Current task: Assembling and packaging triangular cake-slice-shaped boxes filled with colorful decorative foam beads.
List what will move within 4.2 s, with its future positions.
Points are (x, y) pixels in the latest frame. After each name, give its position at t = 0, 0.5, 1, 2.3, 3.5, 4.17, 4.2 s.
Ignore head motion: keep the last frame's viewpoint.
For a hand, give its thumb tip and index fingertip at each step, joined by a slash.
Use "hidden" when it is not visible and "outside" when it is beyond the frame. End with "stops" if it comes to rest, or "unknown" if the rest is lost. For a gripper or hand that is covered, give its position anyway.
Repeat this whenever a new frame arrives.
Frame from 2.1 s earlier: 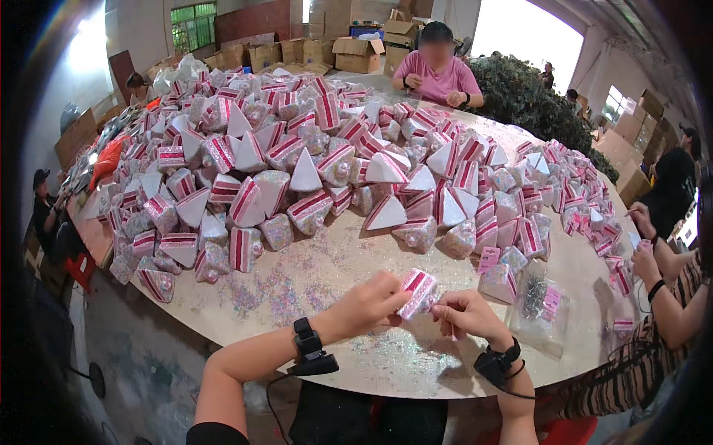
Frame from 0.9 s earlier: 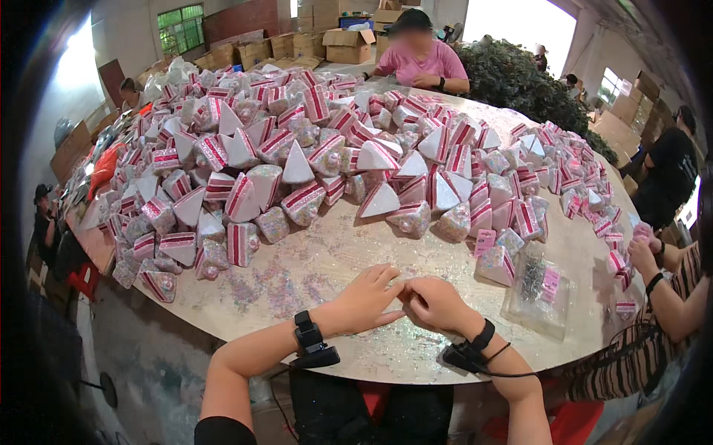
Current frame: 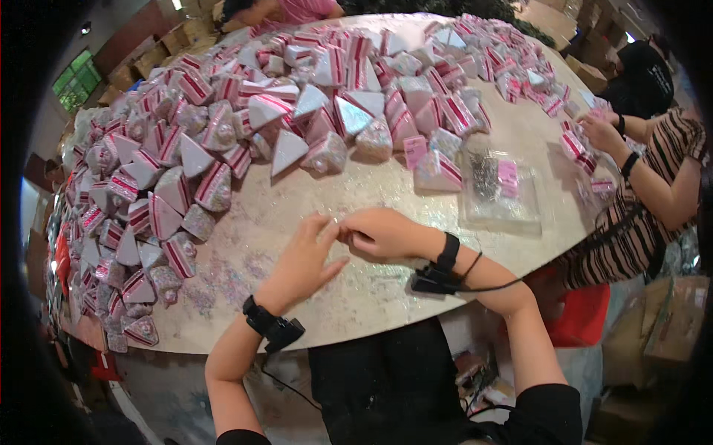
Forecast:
clear plastic tray: (499, 194) (499, 194) (499, 194) (507, 212) (566, 141) (347, 213) (346, 214)
small clear bag of metal pins: (492, 176) (495, 185) (504, 203) (512, 137) stops
left hand: (344, 260)/(338, 225) (340, 258)/(339, 226) (338, 253)/(340, 224) (340, 252)/(340, 224) (346, 247)/(339, 210) (292, 211)/(273, 195) (291, 211)/(272, 193)
right hand: (359, 238)/(352, 235) (519, 233)/(524, 223) (538, 244)/(545, 247) (530, 179)/(534, 171) (536, 204)/(540, 204) (351, 272)/(340, 263) (352, 273)/(343, 264)

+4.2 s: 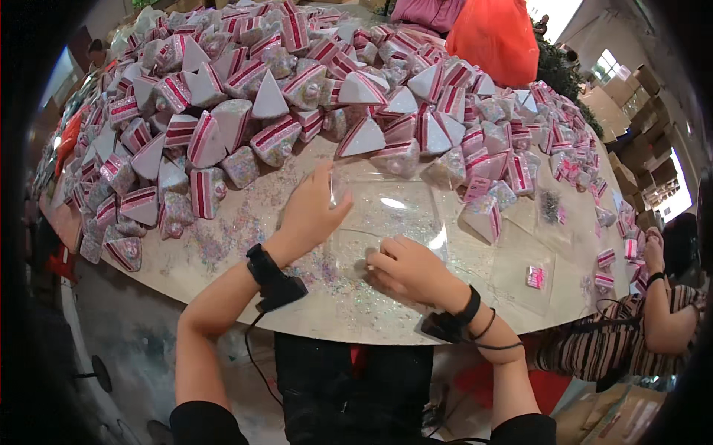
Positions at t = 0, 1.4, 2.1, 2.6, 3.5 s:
clear plastic tray: (389, 220) (396, 230) (401, 221) (454, 62) (493, 107)
left hand: (344, 196)/(331, 170) (344, 213)/(344, 211) (332, 193)/(326, 178) (336, 190)/(324, 175) (332, 189)/(328, 181)
right hand: (382, 278)/(378, 266) (381, 277)/(399, 276) (405, 283)/(405, 272) (507, 134)/(495, 114) (520, 96)/(519, 90)

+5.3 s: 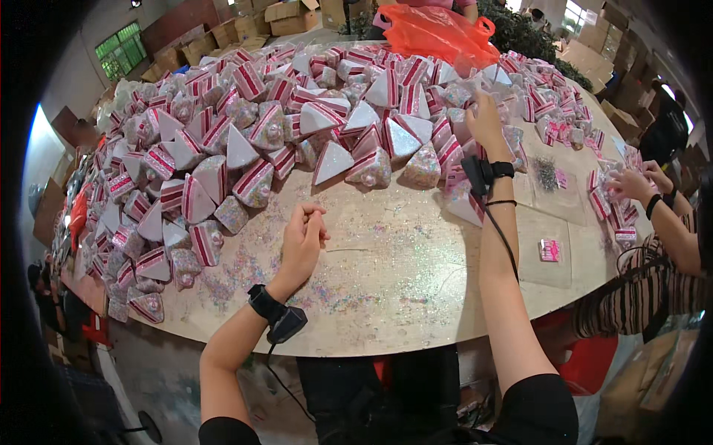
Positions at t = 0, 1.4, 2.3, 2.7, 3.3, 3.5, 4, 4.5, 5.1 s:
clear plastic tray: (481, 91) (474, 80) (468, 83) (467, 85) (470, 82) (470, 86) (471, 87) (474, 87) (470, 93)
left hand: (319, 214)/(324, 213) (339, 233)/(339, 231) (348, 249)/(350, 243) (348, 247)/(352, 242) (348, 247)/(351, 242) (348, 248)/(352, 243) (348, 248)/(352, 242) (349, 250)/(352, 244) (375, 204)/(376, 200)
right hand: (470, 107)/(475, 91) (474, 100)/(481, 81) (472, 103)/(472, 88) (470, 105)/(472, 97) (473, 104)/(478, 100) (472, 108)/(476, 99) (462, 111)/(468, 105) (472, 110)/(480, 109) (473, 113)/(479, 113)

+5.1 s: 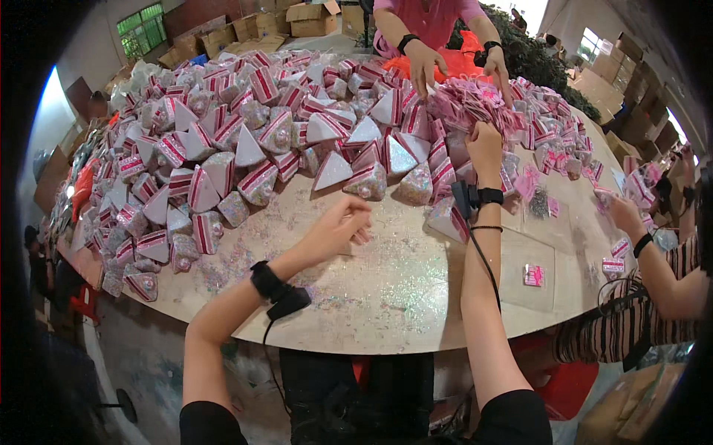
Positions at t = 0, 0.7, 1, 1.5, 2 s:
clear plastic tray: (470, 116) (467, 143) (449, 184) (348, 286) (322, 274)
bunch of pink tags: (472, 105) (472, 126) (453, 155) (349, 269) (325, 264)
left hand: (367, 214)/(368, 210) (414, 154)/(436, 170) (414, 175)/(444, 192) (323, 315)/(340, 307) (273, 325)/(282, 306)
right hand: (471, 135)/(477, 135) (462, 179)/(464, 177) (461, 222)/(459, 217) (386, 339)/(376, 320) (523, 247)/(525, 224)

